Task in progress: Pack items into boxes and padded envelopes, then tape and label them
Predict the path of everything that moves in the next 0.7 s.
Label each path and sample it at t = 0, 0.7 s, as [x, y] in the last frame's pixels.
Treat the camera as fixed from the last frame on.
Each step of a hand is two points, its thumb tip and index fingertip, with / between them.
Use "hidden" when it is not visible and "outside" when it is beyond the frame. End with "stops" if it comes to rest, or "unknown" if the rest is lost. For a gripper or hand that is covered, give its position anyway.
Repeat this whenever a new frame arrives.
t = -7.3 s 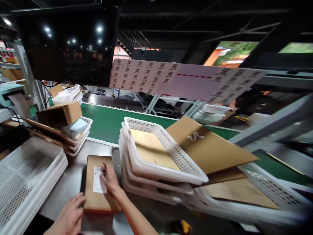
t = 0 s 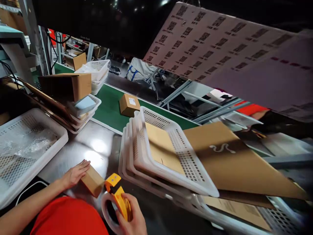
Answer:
small brown cardboard box: [92, 181] [83, 182]
yellow tape dispenser with tape roll: [116, 203] [99, 188]
left hand: [83, 173]/[91, 167] [85, 161]/[89, 171]
right hand: [118, 209]/[120, 195] [106, 193]/[99, 181]

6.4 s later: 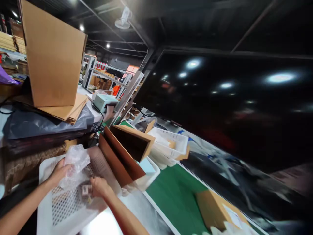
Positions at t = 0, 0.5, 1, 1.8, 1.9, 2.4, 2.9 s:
clear bubble wrap pouch: [75, 166] hidden hidden outside outside outside outside
slim pale pink product box: [87, 190] [123, 217] outside outside outside outside outside
right hand: [92, 193]/[91, 184] [122, 204]/[108, 197] outside outside outside outside outside

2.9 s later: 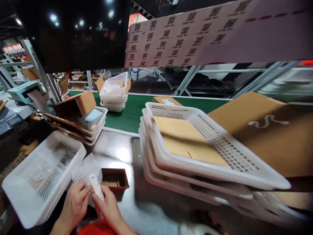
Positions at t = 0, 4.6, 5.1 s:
clear bubble wrap pouch: [87, 172] [69, 178] [87, 168]
slim pale pink product box: [97, 188] [71, 179] [96, 177]
left hand: [88, 190]/[94, 187] [62, 161]/[65, 163] [83, 165]/[87, 160]
right hand: [94, 196]/[92, 189] [77, 197]/[67, 175] unknown

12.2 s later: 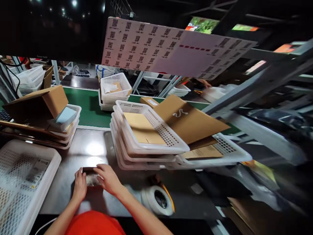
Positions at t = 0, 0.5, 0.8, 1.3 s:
small brown cardboard box: [91, 178] [97, 176] [95, 180] [102, 194]
yellow tape dispenser with tape roll: [159, 198] [159, 198] [159, 198] [154, 211]
left hand: [83, 173]/[82, 169] [96, 174]/[95, 166] [88, 181]/[92, 172] [96, 190]/[100, 188]
right hand: [100, 177]/[97, 169] [97, 181]/[99, 175] [122, 188]/[123, 183] [158, 208]/[157, 201]

